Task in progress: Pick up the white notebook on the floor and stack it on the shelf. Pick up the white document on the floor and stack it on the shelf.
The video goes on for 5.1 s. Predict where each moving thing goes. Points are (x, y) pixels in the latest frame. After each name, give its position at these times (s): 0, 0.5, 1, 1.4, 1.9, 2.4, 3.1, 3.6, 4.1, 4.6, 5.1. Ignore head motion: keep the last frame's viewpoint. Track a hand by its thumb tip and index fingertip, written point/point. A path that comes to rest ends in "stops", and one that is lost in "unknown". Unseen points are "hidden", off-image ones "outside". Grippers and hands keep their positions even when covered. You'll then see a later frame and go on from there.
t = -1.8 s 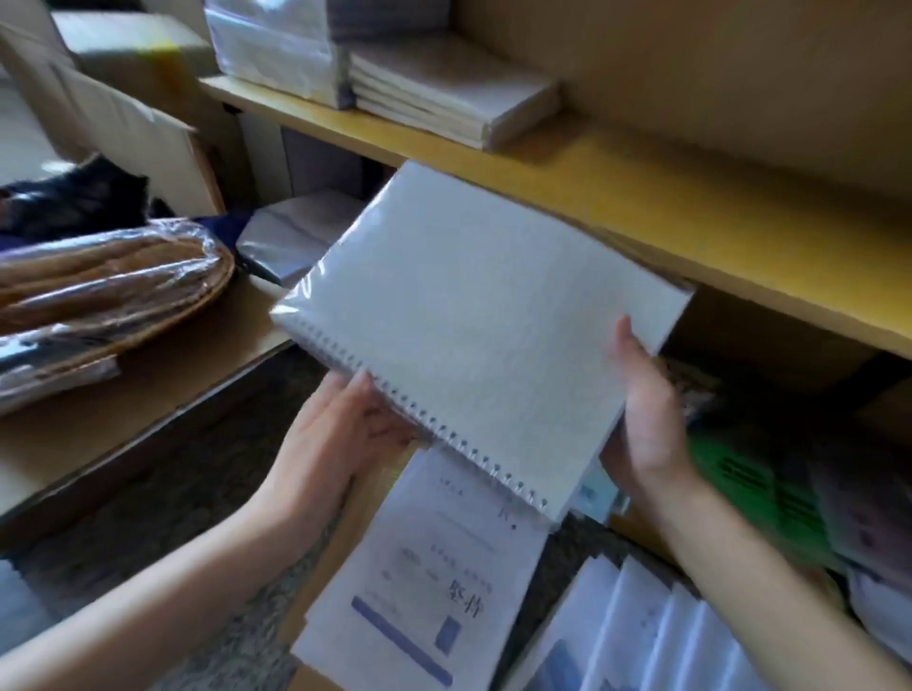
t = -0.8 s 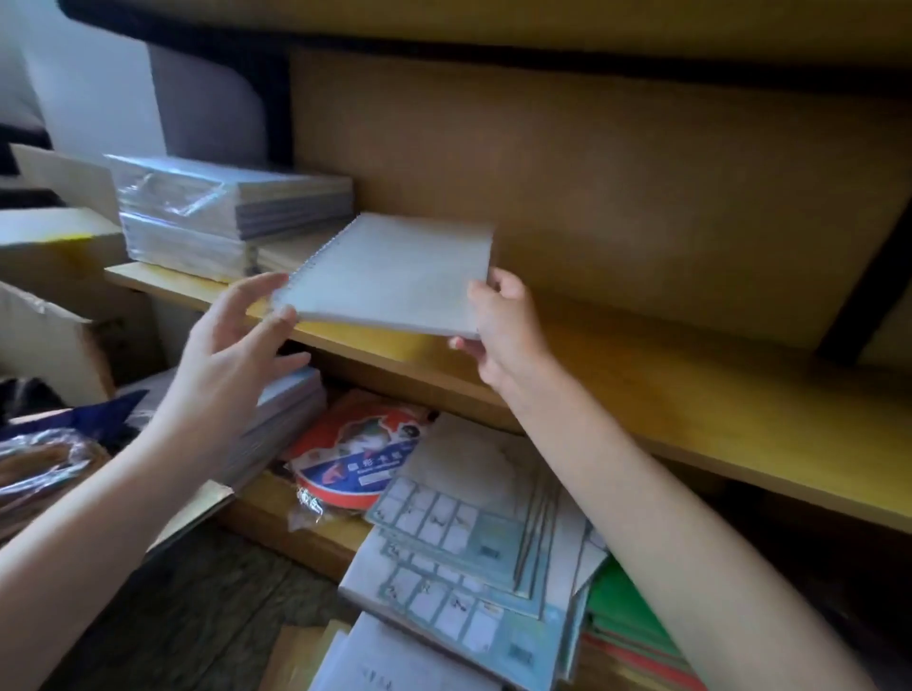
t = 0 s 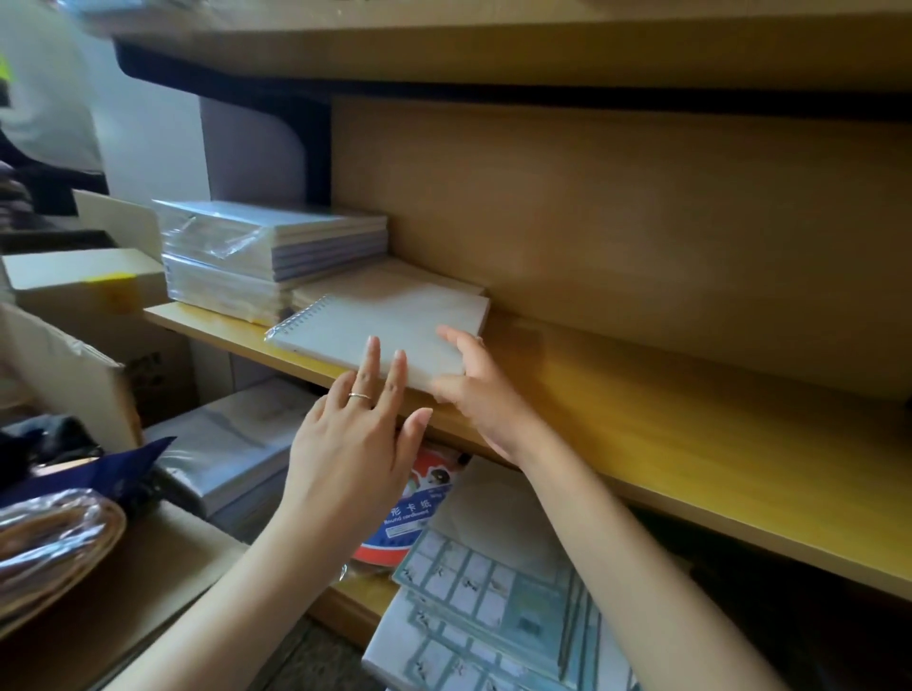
white spiral notebook: (385, 322) (379, 294) (398, 291) stops
white booklet with blue stripe: outside outside outside outside outside outside outside (635, 584) (651, 443) (583, 390) (576, 365)
left hand: (419, 413)/(392, 373) (408, 363)/(372, 310) (403, 394)/(390, 354) outside outside outside outside (475, 471)/(493, 423) (603, 527)/(612, 446) (537, 424)/(556, 391) (488, 380)/(506, 366)
right hand: (411, 378)/(429, 325) (415, 345)/(417, 316) (419, 360)/(425, 308) (467, 652)/(455, 676) outside outside outside (771, 618)/(744, 547) (721, 421)/(707, 427) (640, 462)/(631, 394) (552, 433)/(568, 398)

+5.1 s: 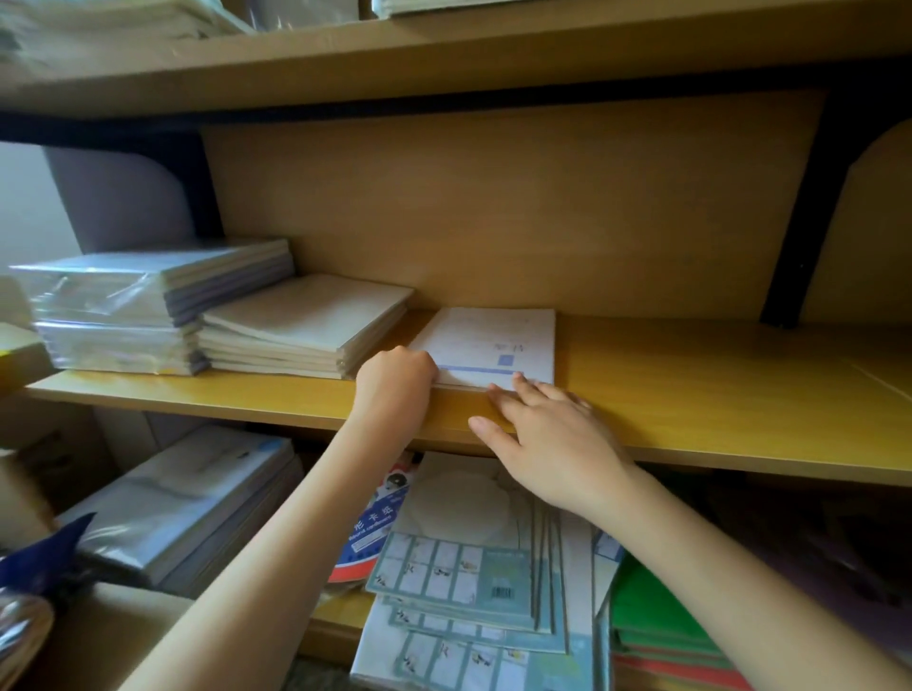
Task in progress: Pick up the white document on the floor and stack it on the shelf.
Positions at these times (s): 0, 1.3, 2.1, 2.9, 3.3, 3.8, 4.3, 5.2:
white booklet with blue stripe: (484, 346) (452, 345) (446, 344) (443, 357) stops
left hand: (410, 377)/(426, 360) (428, 379)/(410, 375) (423, 386)/(397, 357) (421, 414)/(385, 388) outside outside outside outside
right hand: (470, 411)/(483, 377) (471, 400)/(459, 375) (485, 381)/(472, 360) (468, 461)/(446, 446) outside outside outside outside

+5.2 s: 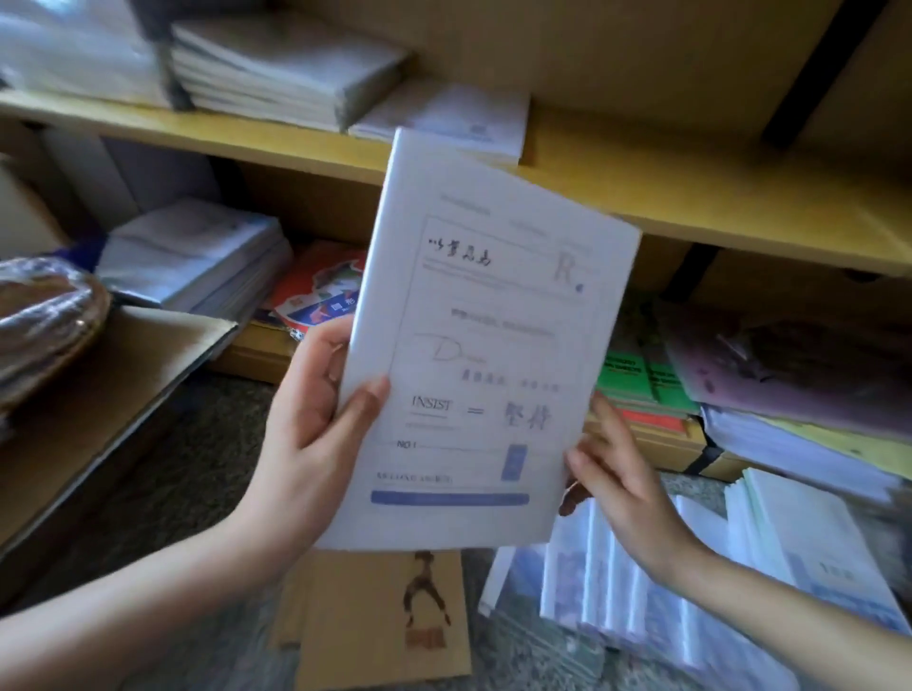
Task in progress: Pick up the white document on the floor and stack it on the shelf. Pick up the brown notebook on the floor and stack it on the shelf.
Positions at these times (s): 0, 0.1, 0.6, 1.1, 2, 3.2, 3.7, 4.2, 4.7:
white booklet with blue stripe: (477, 349) (474, 300) (515, 149) (476, 125) (448, 119) stops
brown notebook with gray ninja: (385, 606) (385, 606) (385, 606) (385, 606) (385, 606) (379, 561) (478, 575) (512, 510) (502, 534)
brown cartoon notebook: hidden hidden (398, 439) (398, 439) (398, 439) (398, 439) (398, 439) (398, 439) (374, 520)
left hand: (391, 372)/(390, 333) (367, 310)/(366, 274) (390, 202)/(397, 146) (419, 196)/(439, 157) (359, 220)/(382, 201) (334, 574)/(325, 525) (386, 576)/(390, 561) (475, 554)/(467, 514) (382, 570)/(323, 515)
right hand: (560, 446)/(569, 382) (584, 383)/(593, 309) (626, 176)/(611, 134) (542, 151)/(569, 95) (419, 181)/(436, 133) (443, 565)/(461, 539) (516, 550)/(513, 519) (565, 498)/(567, 470) (552, 534)/(548, 504)

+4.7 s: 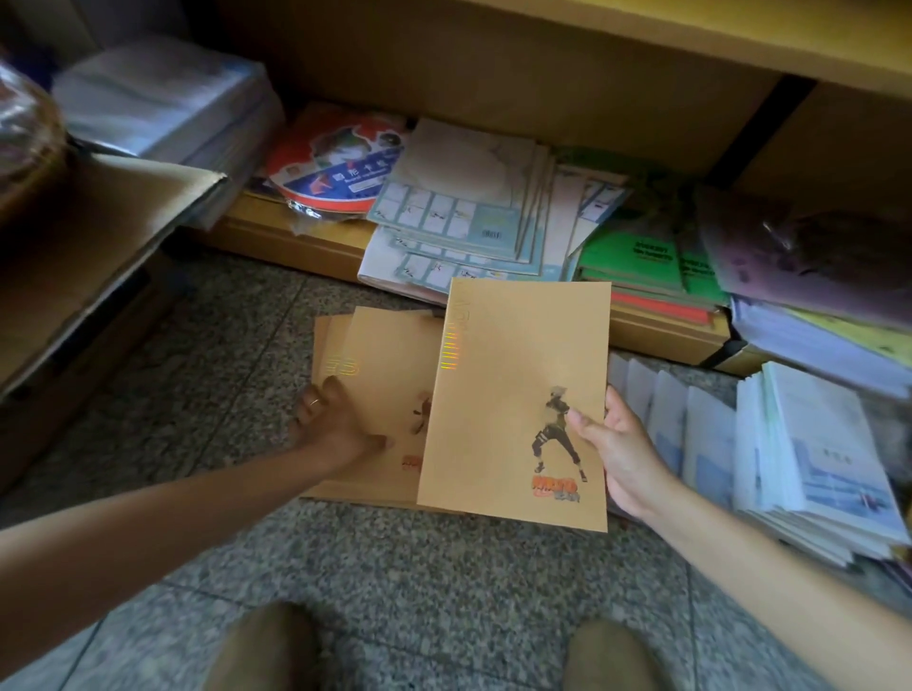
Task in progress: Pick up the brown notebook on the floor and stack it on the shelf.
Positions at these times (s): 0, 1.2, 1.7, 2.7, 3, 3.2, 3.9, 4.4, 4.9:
brown notebook with gray ninja: (520, 403) (533, 412) (517, 401) (541, 306) (572, 83) outside outside outside outside
brown cartoon notebook: (385, 399) (408, 400) (421, 390) (438, 204) outside outside (695, 53) (658, 41) (649, 21)
left hand: (394, 441)/(334, 390) (393, 397)/(398, 326) (482, 394)/(449, 306) (465, 294)/(459, 245) (502, 89)/(468, 18) outside (618, 59)/(653, 15) outside outside
right hand: (565, 412)/(564, 384) (578, 425)/(581, 391) (567, 415)/(586, 373) (609, 345)/(643, 284) (648, 237)/(658, 153) (755, 118)/(779, 21) outside (715, 9)/outside outside

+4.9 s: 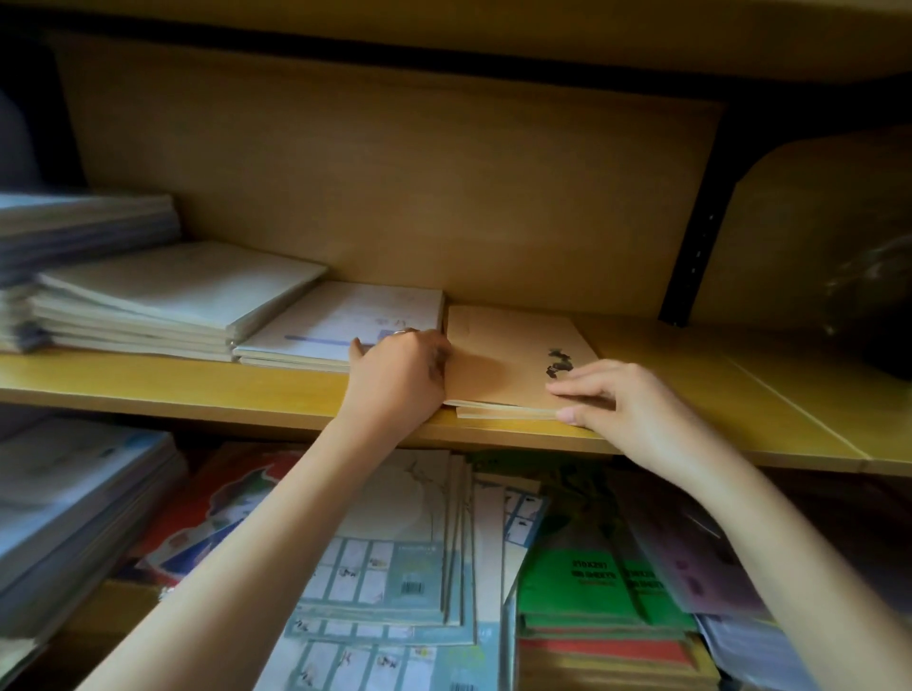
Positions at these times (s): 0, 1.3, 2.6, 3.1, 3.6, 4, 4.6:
brown cartoon notebook: (510, 413) (519, 389) stops
left hand: (427, 359)/(451, 341) outside outside outside outside outside outside
right hand: (556, 410)/(538, 376) outside outside outside outside outside outside

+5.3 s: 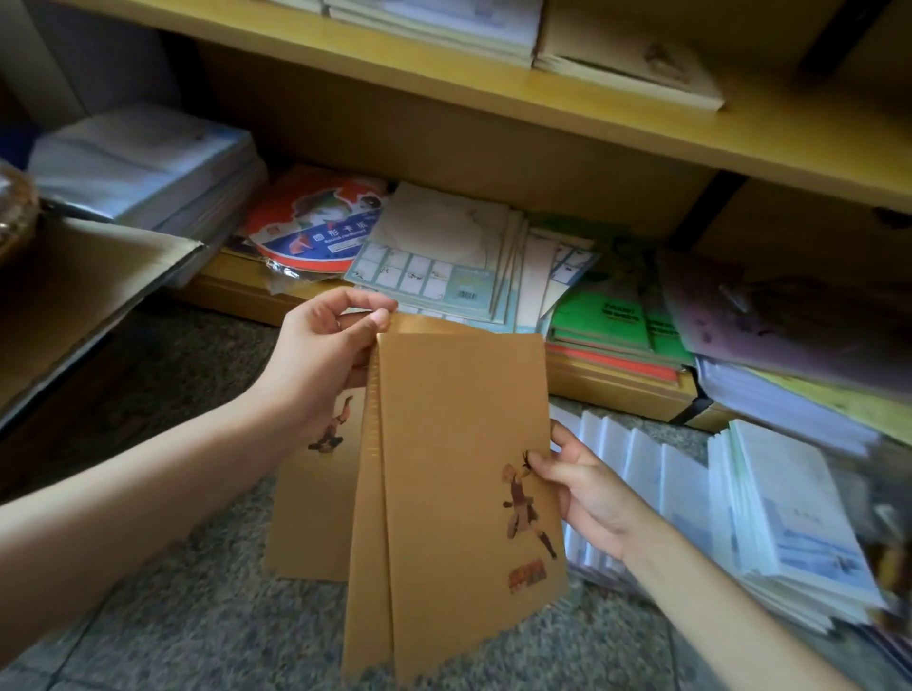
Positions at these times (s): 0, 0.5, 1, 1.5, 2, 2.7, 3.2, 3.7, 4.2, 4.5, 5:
brown notebook with pink-haired girl: (467, 492) (540, 392) (576, 347) (620, 300) (653, 86) (652, 41) (639, 36) (628, 31) (628, 28) (631, 53) (631, 53)
brown notebook with pink-haired girl: (366, 520) (435, 388) (497, 236) (557, 140) outside (666, 73) (651, 56) (639, 53) (638, 53) hidden hidden
left hand: (387, 306)/(397, 300) (458, 392)/(490, 390) (492, 325)/(531, 316) (593, 294)/(589, 230) (602, 91)/(565, 4) (590, 78)/(614, 65) (581, 41)/(586, 28) (550, 30)/(563, 30) (544, 33)/(564, 34) (549, 149)/(560, 137) (299, 540)/(318, 498)
right hand: (515, 457)/(506, 425) (591, 403)/(591, 376) (647, 356)/(647, 316) (703, 302)/(727, 255) (760, 200)/(785, 130) (727, 24)/(736, 58) (679, 89)/(706, 47) (688, 77)/(711, 41) (698, 74)/(699, 49) (652, 93)/(630, 93) (425, 464)/(420, 439)

